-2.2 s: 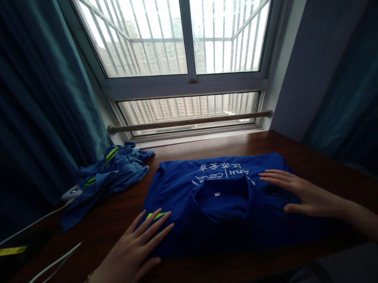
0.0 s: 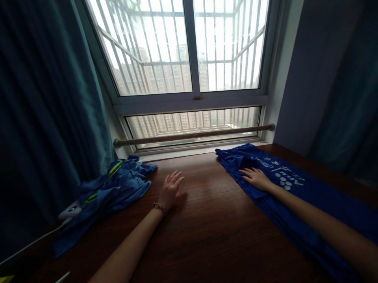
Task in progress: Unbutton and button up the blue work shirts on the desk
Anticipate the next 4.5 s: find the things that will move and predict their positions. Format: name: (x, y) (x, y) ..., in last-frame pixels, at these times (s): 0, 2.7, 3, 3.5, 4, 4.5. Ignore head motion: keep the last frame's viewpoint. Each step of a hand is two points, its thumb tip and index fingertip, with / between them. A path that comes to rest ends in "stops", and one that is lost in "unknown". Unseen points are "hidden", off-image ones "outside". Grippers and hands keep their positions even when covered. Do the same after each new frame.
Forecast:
dark blue work shirt with white lettering: (281, 187) (286, 172) stops
light blue work shirt with neon stripe: (111, 189) (111, 189) (114, 189) (198, 201) (208, 212) (204, 193)
left hand: (176, 187)/(185, 178) (155, 179)/(147, 169) (149, 186)/(146, 185) (216, 249)/(221, 237) (189, 200)/(187, 181) (171, 187)/(171, 181)
right hand: (244, 177)/(240, 170) (232, 184)/(230, 182) (233, 183)/(233, 186) (235, 179)/(231, 172) (225, 195)/(224, 189) (261, 162)/(254, 162)

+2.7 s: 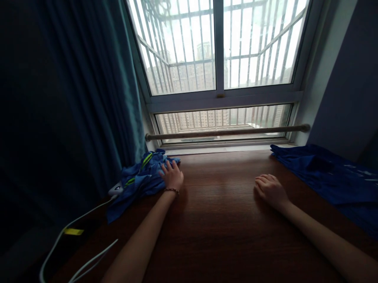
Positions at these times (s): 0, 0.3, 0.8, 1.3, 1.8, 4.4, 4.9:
light blue work shirt with neon stripe: (145, 177) (148, 176) (224, 197) (232, 210) (227, 191) (235, 239) (235, 241)
left hand: (180, 171)/(174, 162) (176, 177)/(173, 175) (244, 247)/(248, 236) (212, 195)/(210, 177) (195, 180)/(195, 175) (170, 278)/(183, 244) (152, 243)/(145, 244)
right hand: (257, 185)/(254, 184) (259, 185)/(257, 188) (261, 181)/(257, 173) (250, 196)/(248, 189) (295, 166)/(285, 165) outside outside

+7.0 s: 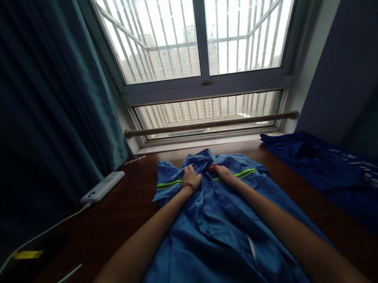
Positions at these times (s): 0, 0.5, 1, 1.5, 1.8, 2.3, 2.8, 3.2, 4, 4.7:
left hand: (197, 173)/(194, 168) (199, 173)/(200, 173) (202, 174)/(202, 172) (203, 175)/(202, 174) (196, 164)/(196, 165) (205, 177)/(203, 176) (206, 173)/(201, 172) (206, 173)/(203, 171) (207, 169)/(204, 167) (206, 168)/(205, 171)
right hand: (214, 162)/(210, 168) (203, 188)/(205, 184) (209, 174)/(207, 172) (217, 161)/(217, 163) (217, 162)/(218, 159) (209, 173)/(207, 171) (216, 164)/(220, 151) (224, 168)/(220, 155) (211, 166)/(208, 160) (209, 171)/(207, 171)

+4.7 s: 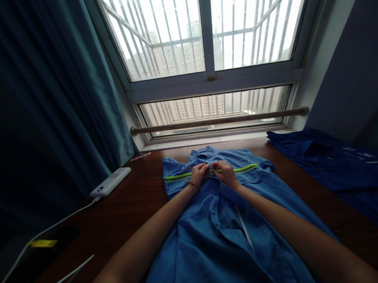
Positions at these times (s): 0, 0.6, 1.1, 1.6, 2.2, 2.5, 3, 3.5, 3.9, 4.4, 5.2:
left hand: (211, 165)/(210, 168) (211, 166)/(207, 168) (212, 168)/(205, 167) (215, 172)/(212, 167) (211, 164)/(208, 158) (213, 167)/(211, 157) (215, 184)/(217, 173) (216, 174)/(217, 166) (215, 176)/(212, 175) (217, 175)/(212, 176) (217, 178)/(214, 176)

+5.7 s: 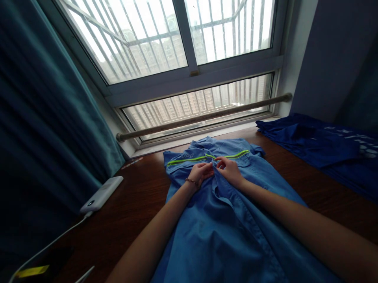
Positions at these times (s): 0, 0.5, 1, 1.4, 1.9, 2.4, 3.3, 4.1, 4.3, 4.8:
light blue work shirt with neon stripe: (221, 204) (221, 204) (222, 204) (221, 203) (222, 203) (222, 202) (224, 189) (223, 196) stops
left hand: (214, 166)/(212, 167) (213, 167)/(209, 168) (213, 167)/(207, 166) (216, 170)/(210, 166) (214, 171)/(212, 167) (210, 164)/(211, 160) (224, 177)/(220, 173) (223, 176)/(219, 173) (223, 175)/(219, 172) (219, 170)/(216, 168)
right hand: (216, 168)/(213, 162) (215, 170)/(212, 165) (215, 169)/(213, 165) (216, 166)/(216, 164) (216, 166)/(218, 166) (225, 182)/(221, 181) (222, 162)/(221, 162) (222, 171)/(218, 169) (225, 167)/(219, 167) (224, 163)/(218, 167)

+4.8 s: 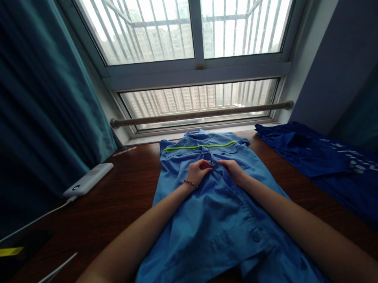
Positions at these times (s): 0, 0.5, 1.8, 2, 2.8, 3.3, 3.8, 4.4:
left hand: (213, 169)/(211, 166) (213, 169)/(211, 166) (213, 166)/(207, 163) (212, 166)/(208, 163) (216, 172)/(211, 164) (212, 169)/(207, 162) (208, 166)/(208, 165) (206, 164)/(206, 161)
right hand: (219, 163)/(213, 166) (215, 166)/(212, 164) (213, 164)/(214, 167) (213, 164)/(214, 167) (214, 165)/(217, 169) (212, 183)/(221, 180) (212, 187)/(213, 185) (222, 181)/(224, 178)

